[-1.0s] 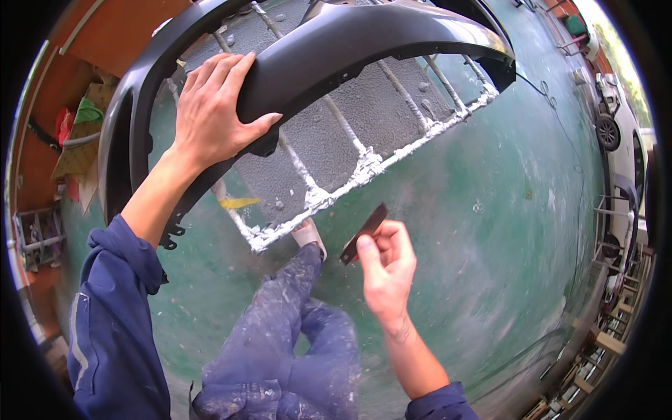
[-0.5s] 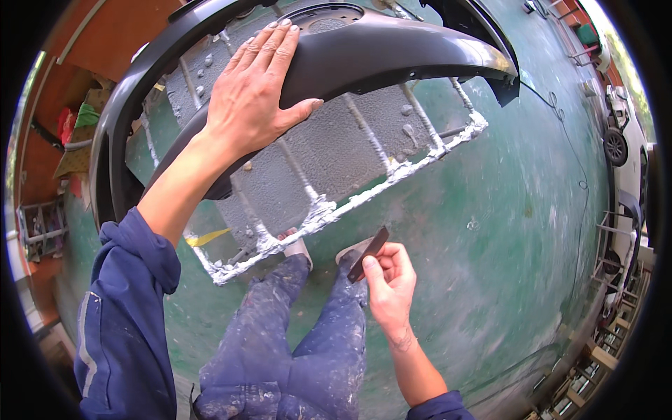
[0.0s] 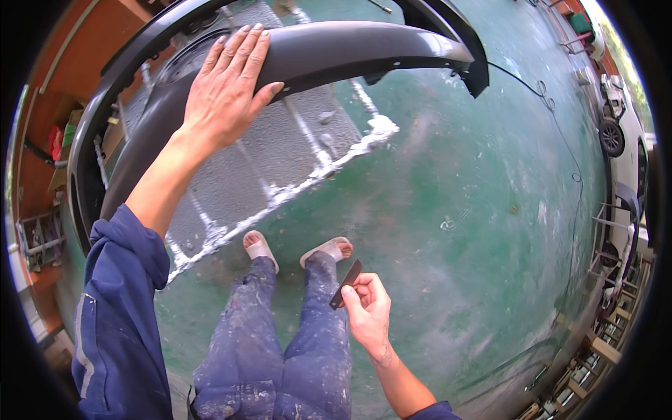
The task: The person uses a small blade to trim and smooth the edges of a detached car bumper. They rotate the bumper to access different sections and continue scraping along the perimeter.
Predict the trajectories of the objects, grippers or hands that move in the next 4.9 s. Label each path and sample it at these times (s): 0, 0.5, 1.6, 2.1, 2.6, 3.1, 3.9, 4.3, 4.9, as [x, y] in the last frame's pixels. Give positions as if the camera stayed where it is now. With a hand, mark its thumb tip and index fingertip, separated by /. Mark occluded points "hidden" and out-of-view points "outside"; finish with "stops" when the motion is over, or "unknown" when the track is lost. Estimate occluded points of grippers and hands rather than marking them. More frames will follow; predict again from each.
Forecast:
small dark scraper blade: [346, 283] [423, 244] [457, 79] [446, 68] [390, 68] [451, 72] [389, 72] [362, 64] [271, 104]
left hand: [276, 82]/[266, 32] [344, 65]/[344, 18] [406, 47]/[388, 45] [396, 28]/[385, 33] [310, 21]/[309, 11] [150, 96]/[146, 75] [111, 144]/[111, 122] [106, 160]/[108, 138] [103, 178]/[104, 158]
right hand: [343, 288]/[347, 282] [420, 248]/[423, 244] [452, 85]/[458, 82] [441, 75]/[446, 71] [394, 82]/[399, 74] [452, 75]/[458, 74] [385, 80]/[389, 74] [357, 77]/[361, 69] [266, 121]/[270, 109]

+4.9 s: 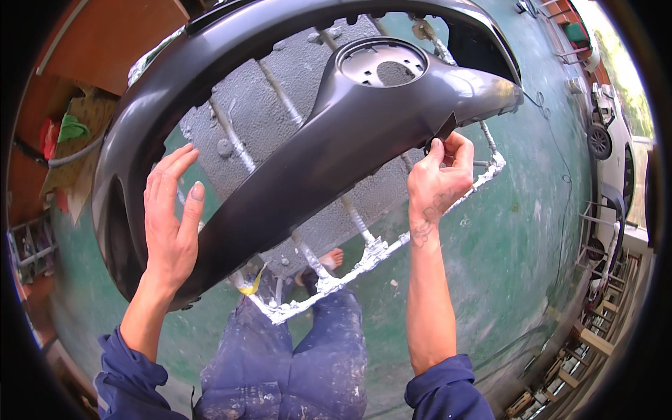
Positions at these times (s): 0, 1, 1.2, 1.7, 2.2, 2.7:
small dark scraper blade: [444, 130] [345, 184] [328, 198] [283, 235] [248, 258] [208, 287]
left hand: [199, 189]/[192, 156] [144, 293]/[132, 267] [138, 296]/[129, 274] [140, 299]/[133, 277] [142, 302]/[135, 281] [143, 301]/[139, 280]
right hand: [436, 143]/[444, 135] [338, 196]/[341, 191] [323, 211]/[325, 205] [283, 247]/[282, 240] [251, 270]/[247, 267] [214, 293]/[207, 292]

